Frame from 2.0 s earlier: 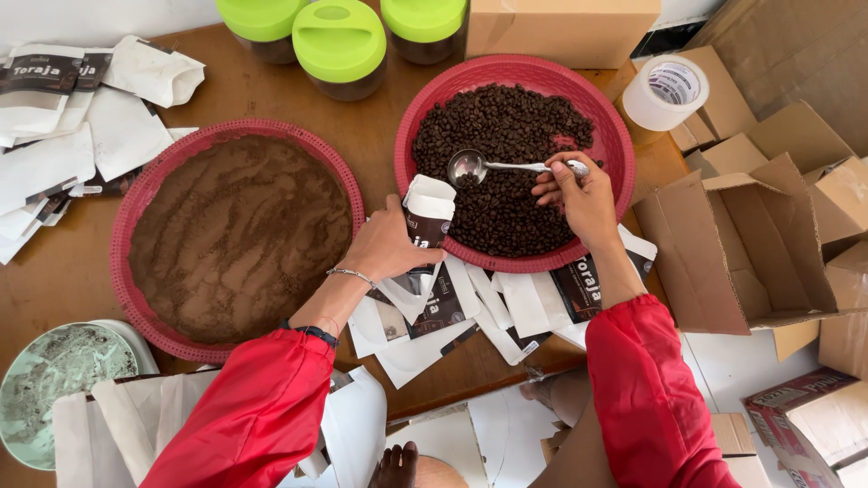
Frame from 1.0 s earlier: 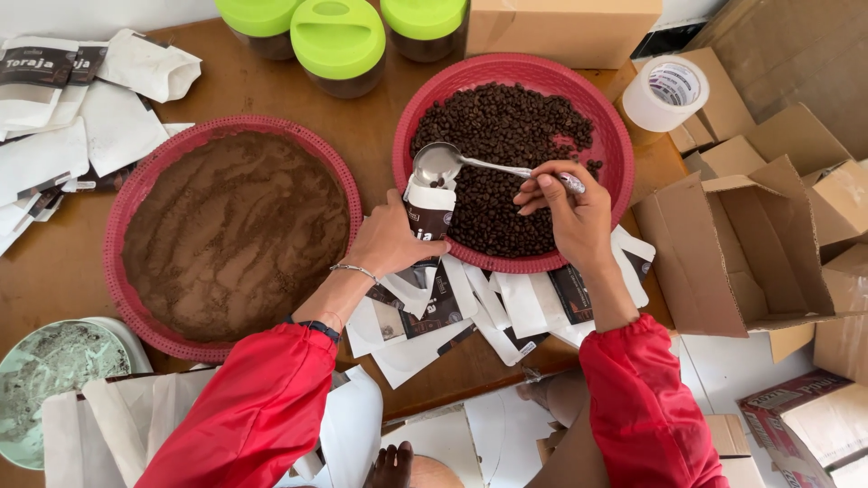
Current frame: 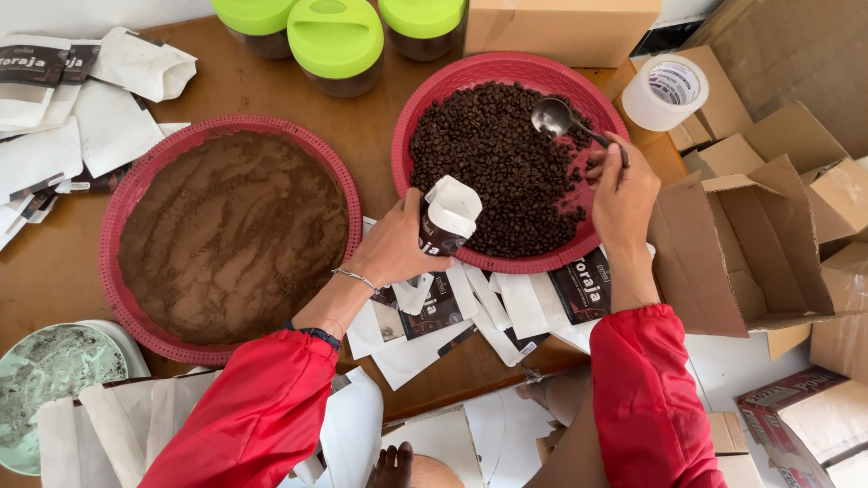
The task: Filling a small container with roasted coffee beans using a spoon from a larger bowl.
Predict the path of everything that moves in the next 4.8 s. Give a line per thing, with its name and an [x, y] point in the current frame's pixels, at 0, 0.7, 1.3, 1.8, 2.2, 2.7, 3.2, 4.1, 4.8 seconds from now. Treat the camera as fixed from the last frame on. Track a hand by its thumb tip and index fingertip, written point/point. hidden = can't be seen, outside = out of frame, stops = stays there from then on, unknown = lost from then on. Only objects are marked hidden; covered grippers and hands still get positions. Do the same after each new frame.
metal spoon: [579, 127] [522, 146] [590, 147] [536, 137] [536, 136] [529, 129] [523, 135] [530, 131] [542, 152]
small open brown and white Toraja coffee box: [446, 222] [450, 231] stops
left hand: [449, 261]/[422, 207] [444, 273]/[424, 214] stops
right hand: [619, 149]/[605, 135] [553, 167]/[538, 155] [635, 156]/[621, 144] [566, 154]/[555, 138] [566, 153]/[557, 140] [559, 152]/[551, 137] [552, 154]/[543, 141] [572, 149]/[557, 138] [585, 159]/[568, 155]

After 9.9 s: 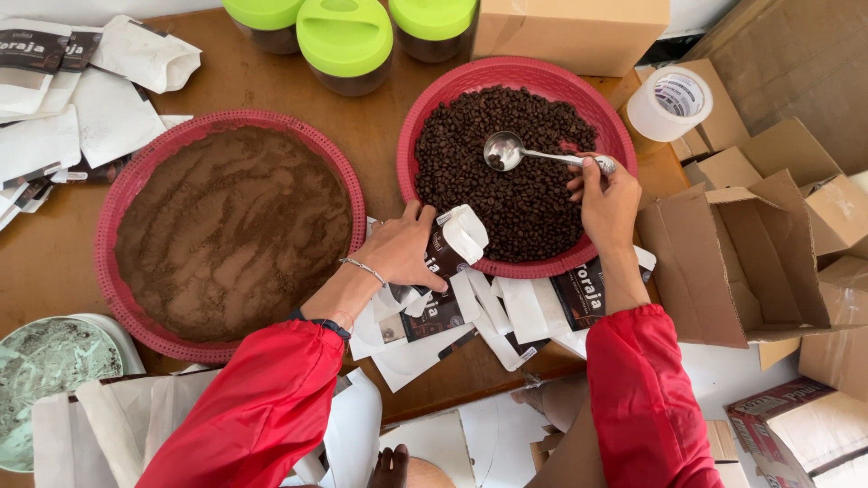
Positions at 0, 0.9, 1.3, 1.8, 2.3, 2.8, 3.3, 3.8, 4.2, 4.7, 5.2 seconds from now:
metal spoon: [538, 155] [507, 158] [525, 136] [462, 156] [574, 171] [577, 183] [553, 159] [570, 196] [571, 163] [555, 196] [643, 192]
small open brown and white Toraja coffee box: [453, 244] [441, 213] [448, 232] [451, 250] stops
left hand: [438, 287]/[427, 221] [463, 253]/[424, 209] [448, 276]/[423, 215] [432, 287]/[429, 220] stops
right hand: [593, 163]/[577, 160] [578, 175]/[561, 166] [557, 165]/[553, 144] [488, 185]/[475, 167] [622, 195]/[614, 181] [645, 183]/[626, 178] [593, 171]/[584, 158] [628, 184]/[612, 183] [617, 169]/[606, 158] [602, 181]/[586, 184] [720, 174]/[695, 182]

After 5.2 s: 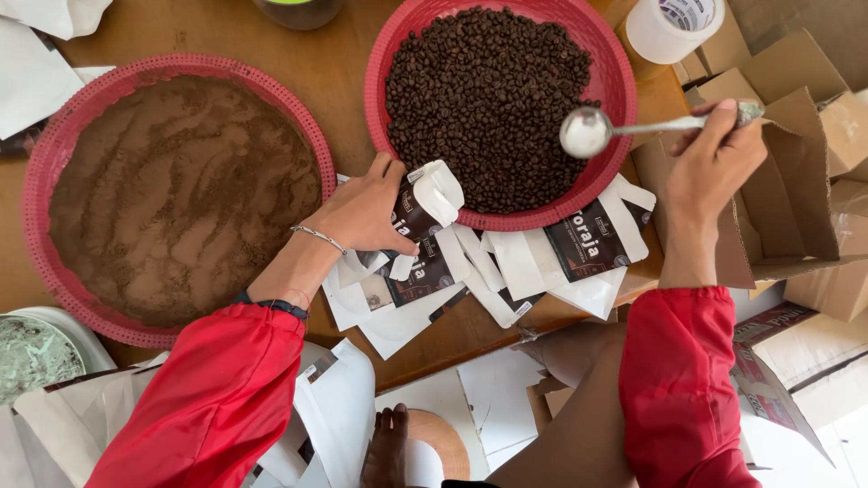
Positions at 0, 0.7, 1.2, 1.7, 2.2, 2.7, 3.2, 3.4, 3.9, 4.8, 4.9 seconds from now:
metal spoon: [640, 129] [590, 160] [599, 152] [560, 135] [543, 145] [565, 136] [550, 129] [561, 117] [555, 125] [550, 111] [548, 112]
right hand: [729, 103]/[699, 114] [652, 119]/[642, 144] [676, 111]/[655, 133] [623, 111]/[602, 128] [596, 116]/[586, 140] [637, 117]/[614, 127] [616, 108]/[594, 124] [631, 103]/[608, 115] [616, 107]/[597, 132] [605, 92]/[592, 99] [603, 90]/[588, 99]

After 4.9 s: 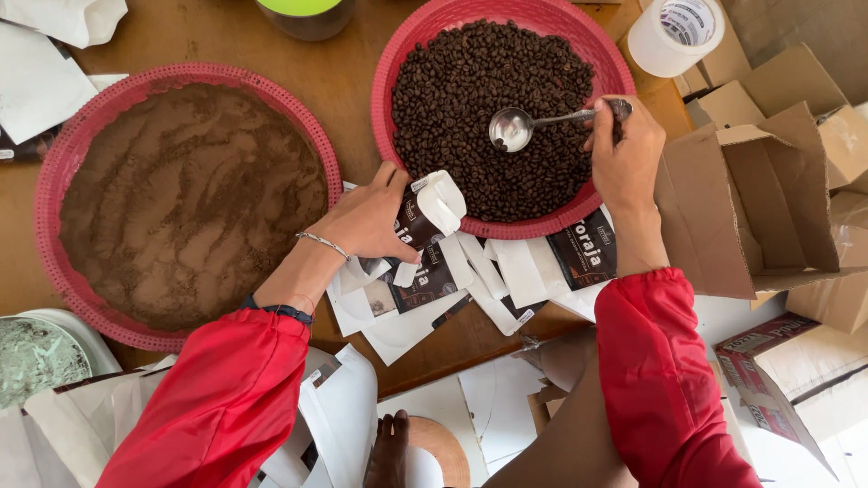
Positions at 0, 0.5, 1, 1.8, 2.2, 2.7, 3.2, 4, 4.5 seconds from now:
metal spoon: [552, 121] [554, 117] [563, 119] [547, 143] [553, 137] [553, 128] [550, 123] [539, 129] [541, 124]
right hand: [606, 99]/[592, 107] [605, 98]/[591, 105] [618, 100]/[605, 111] [598, 112]/[590, 127] [611, 109]/[599, 127] [604, 98]/[591, 109] [609, 101]/[594, 111] [595, 102]/[579, 115] [607, 98]/[587, 111]

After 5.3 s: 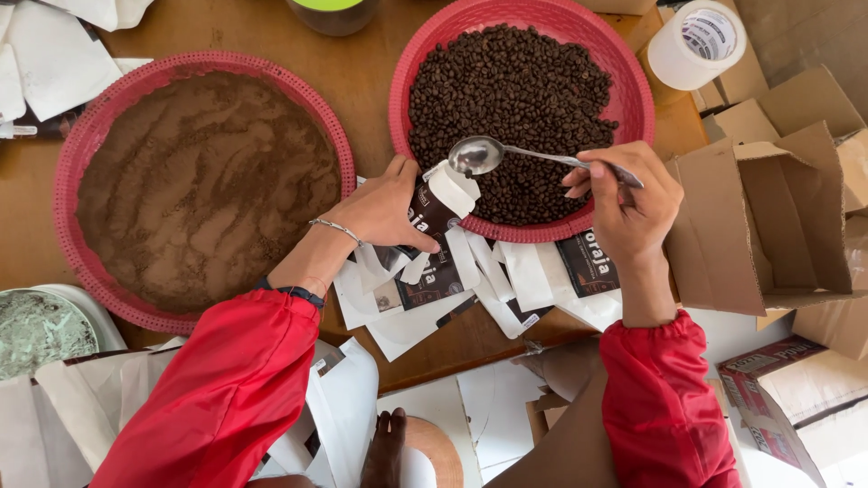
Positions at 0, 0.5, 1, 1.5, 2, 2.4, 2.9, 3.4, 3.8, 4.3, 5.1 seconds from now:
metal spoon: [529, 153] [580, 125] [511, 154] [518, 149] [538, 141] [583, 114] [591, 115] [584, 124] [544, 173] [519, 172] [520, 161]
small open brown and white Toraja coffee box: [437, 205] [438, 201] [434, 212] [434, 218] [432, 223] stops
left hand: [434, 251]/[413, 183] [435, 251]/[413, 184] [425, 258]/[410, 193] [415, 262]/[409, 198] [410, 264]/[409, 201] [407, 270]/[408, 199] [406, 269]/[407, 197] [410, 265]/[407, 202] [411, 263]/[406, 199] stops
right hand: [596, 157]/[581, 153] [663, 125]/[637, 125] [565, 146]/[551, 148] [576, 139]/[561, 141] [600, 127]/[580, 137] [632, 117]/[621, 112] [642, 116]/[632, 113] [641, 124]/[623, 124] [601, 152]/[587, 160] [561, 159]/[550, 161] [576, 146]/[561, 151]

